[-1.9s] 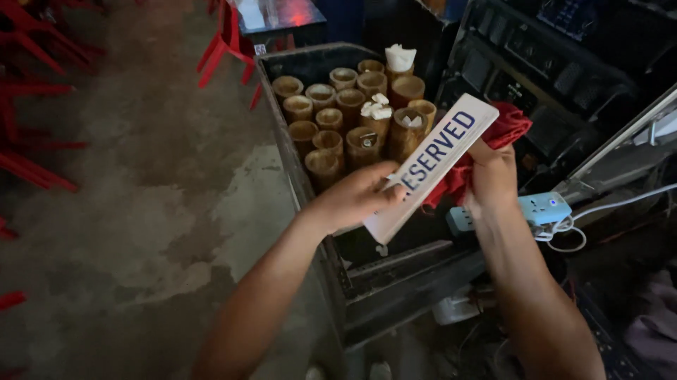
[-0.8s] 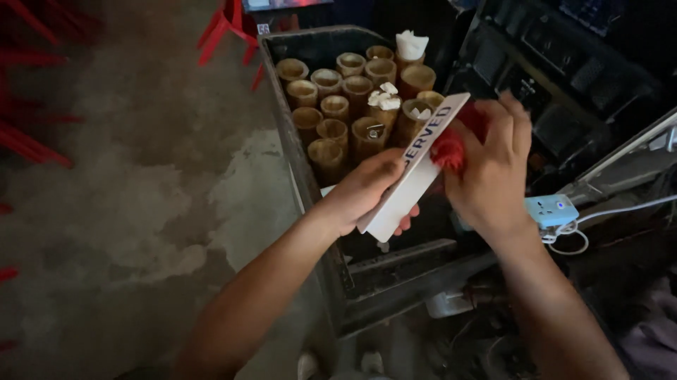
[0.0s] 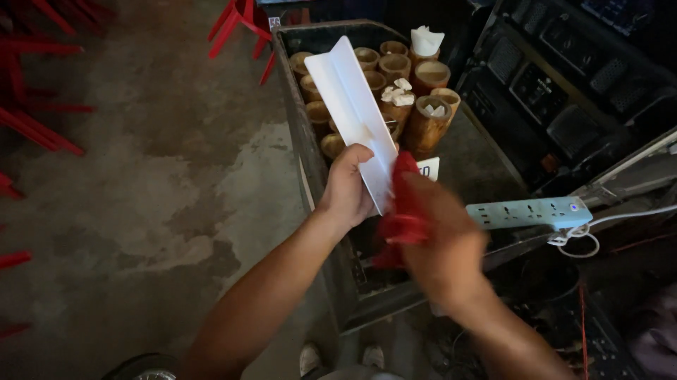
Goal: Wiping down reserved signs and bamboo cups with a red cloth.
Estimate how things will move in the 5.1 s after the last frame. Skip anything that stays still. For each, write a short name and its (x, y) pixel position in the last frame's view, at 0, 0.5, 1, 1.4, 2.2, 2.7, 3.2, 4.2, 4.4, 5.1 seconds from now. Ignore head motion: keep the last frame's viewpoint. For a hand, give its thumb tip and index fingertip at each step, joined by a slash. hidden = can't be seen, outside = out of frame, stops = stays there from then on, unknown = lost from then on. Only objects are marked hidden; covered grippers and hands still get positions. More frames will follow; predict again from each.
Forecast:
white RESERVED sign: (354, 121) (345, 118) (359, 118) (393, 147) (389, 155) (397, 165) (427, 159) (390, 184) stops
red cloth: (402, 213) (372, 200) (452, 197) (420, 228) (409, 113) (430, 84) (495, 89) (459, 176) (448, 174) (488, 139)
left hand: (366, 152)/(389, 142) (357, 151)/(379, 143) (364, 151)/(378, 134) (405, 149)/(408, 129) (390, 124)/(410, 136) (395, 137)/(406, 140) (415, 153)/(424, 157) (392, 137)/(391, 138) (410, 183)/(406, 162) (420, 234)/(413, 227)
right hand: (399, 227)/(412, 180) (377, 223)/(376, 180) (457, 187)/(468, 158) (399, 196)/(393, 190) (392, 145)/(387, 107) (410, 90)/(419, 57) (488, 70)/(484, 86) (455, 141)/(462, 144) (451, 144)/(454, 144) (508, 115)/(508, 113)

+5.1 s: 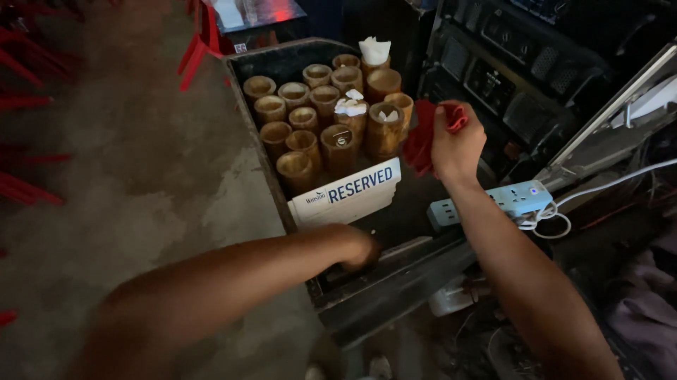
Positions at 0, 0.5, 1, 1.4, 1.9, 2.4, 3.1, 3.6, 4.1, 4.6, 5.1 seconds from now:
white RESERVED sign: (394, 252) (394, 252) (374, 248) (377, 249) (374, 176) (378, 177) (362, 165) (354, 145) (335, 141) (361, 162) (352, 152)
red cloth: (429, 133) (423, 130) (413, 132) (416, 134) (420, 126) (421, 111) (371, 107) (357, 142) (331, 208) (402, 90) (323, 196)
left hand: (381, 231)/(375, 225) (375, 224)/(373, 222) (362, 224)/(362, 226) (374, 219)/(375, 223) (361, 168)/(369, 184) (355, 174)/(362, 186) (343, 154)/(351, 167) (318, 144)/(349, 154) (311, 139)/(345, 146) (351, 169)/(368, 155) (333, 143)/(363, 152)
right hand: (442, 109)/(442, 107) (430, 109)/(433, 108) (422, 107)/(425, 104) (421, 109)/(424, 106) (416, 122)/(416, 117) (394, 105)/(404, 105) (351, 125)/(342, 107) (358, 157)/(338, 119) (331, 227)/(309, 185) (382, 71)/(379, 68) (327, 224)/(311, 168)

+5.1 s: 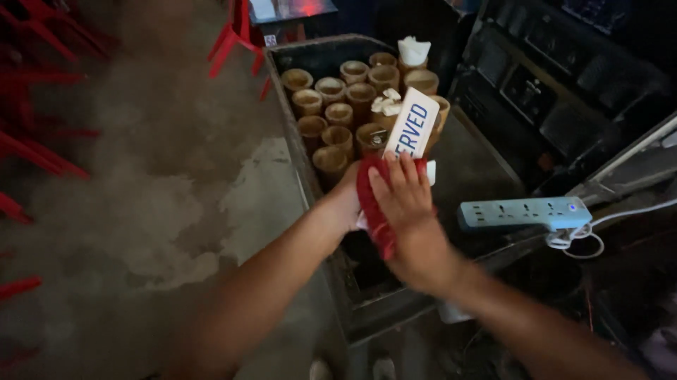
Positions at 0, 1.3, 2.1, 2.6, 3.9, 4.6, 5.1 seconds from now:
white RESERVED sign: (402, 156) (396, 158) (398, 157) (399, 207) (391, 194) (385, 194) (377, 197)
red cloth: (378, 201) (372, 194) (431, 183) (423, 131) (405, 130) (394, 145) (384, 147)
left hand: (383, 146)/(414, 157) (379, 157)/(407, 165) (380, 141)/(407, 158) (389, 147)/(413, 148) (380, 136)/(416, 171) (370, 138)/(404, 166) (361, 136)/(400, 147)
right hand: (377, 229)/(371, 171) (383, 209)/(363, 162) (411, 178)/(418, 162) (397, 135)/(424, 97) (417, 139)/(401, 105) (396, 151)/(390, 120) (380, 189)/(377, 171)

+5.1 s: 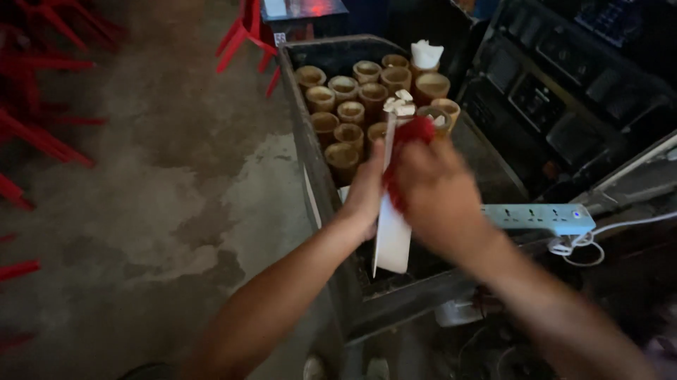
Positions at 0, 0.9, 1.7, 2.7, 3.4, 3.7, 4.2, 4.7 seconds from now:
white RESERVED sign: (392, 203) (391, 175) (402, 208) (397, 180) (381, 168) (389, 160) (398, 161) (397, 167)
red cloth: (406, 153) (381, 213) (412, 168) (480, 210) (432, 225) (450, 233) (417, 170) (411, 202)
left hand: (382, 140)/(419, 154) (361, 140)/(396, 147) (388, 144)/(423, 146) (388, 139)/(417, 140) (370, 128)/(383, 139) (355, 124)/(381, 132) (381, 125)/(401, 135) (362, 133)/(391, 142)
right hand: (399, 195)/(397, 176) (384, 239)/(386, 218) (412, 173)/(409, 151) (470, 223)/(480, 177) (403, 231)/(417, 214) (464, 181)/(457, 186) (405, 168)/(417, 129) (400, 209)/(411, 172)

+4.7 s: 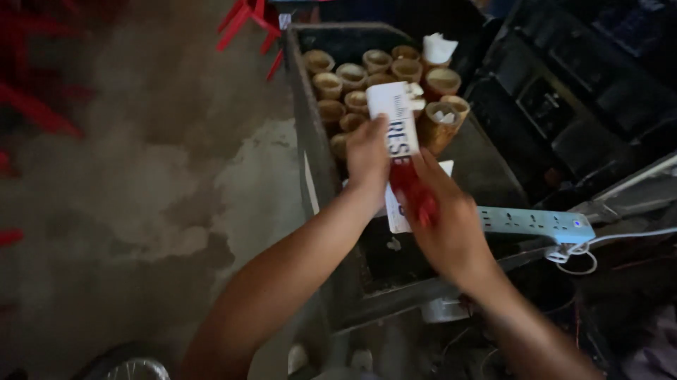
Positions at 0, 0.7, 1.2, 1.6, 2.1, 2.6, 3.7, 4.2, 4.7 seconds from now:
white RESERVED sign: (398, 153) (391, 156) (416, 159) (427, 179) (433, 145) (450, 177) (453, 110) (401, 175) (404, 175)
red cloth: (413, 190) (405, 169) (432, 191) (452, 78) (472, 112) (488, 178) (483, 193) (488, 195) (483, 203)
left hand: (363, 115)/(393, 126) (372, 118)/(390, 116) (397, 117)/(417, 124) (400, 116)/(432, 138) (423, 187)/(414, 141) (444, 200)/(451, 164) (461, 107)/(455, 87) (390, 191)/(392, 179) (397, 192)/(403, 178)
right hand: (401, 197)/(414, 159) (395, 177)/(397, 140) (423, 194)/(435, 142) (437, 74)/(448, 48) (467, 77)/(466, 87) (467, 141)/(477, 147) (457, 190)/(481, 177) (463, 189)/(487, 175) (473, 195)/(482, 178)

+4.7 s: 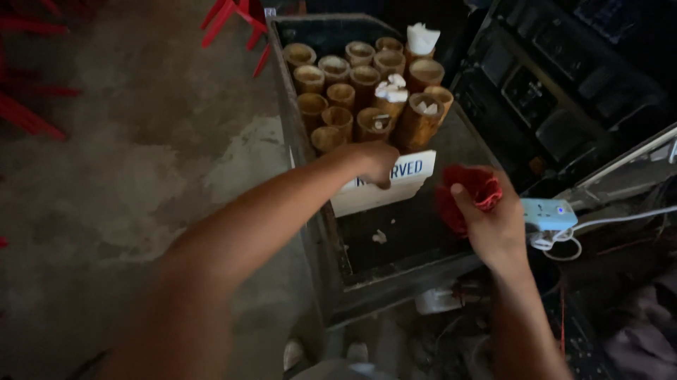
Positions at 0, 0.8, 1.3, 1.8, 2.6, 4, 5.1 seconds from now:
white RESERVED sign: (389, 171) (377, 198) (388, 202) (394, 186) (394, 186) (394, 186) (378, 190)
red cloth: (467, 195) (488, 228) (503, 248) (474, 251) (427, 257) (469, 106) (455, 201)
white paper scrap: (379, 236) (379, 236) (379, 236) hidden hidden (425, 104) (419, 119)
left hand: (385, 189)/(391, 174) (362, 218)/(346, 209) (371, 228)/(369, 208) (410, 222)/(412, 212) (381, 210)/(385, 195) (418, 95)/(424, 88) (360, 221)/(356, 205)
right hand: (456, 188)/(465, 170) (477, 223)/(487, 204) (490, 255)/(479, 228) unknown

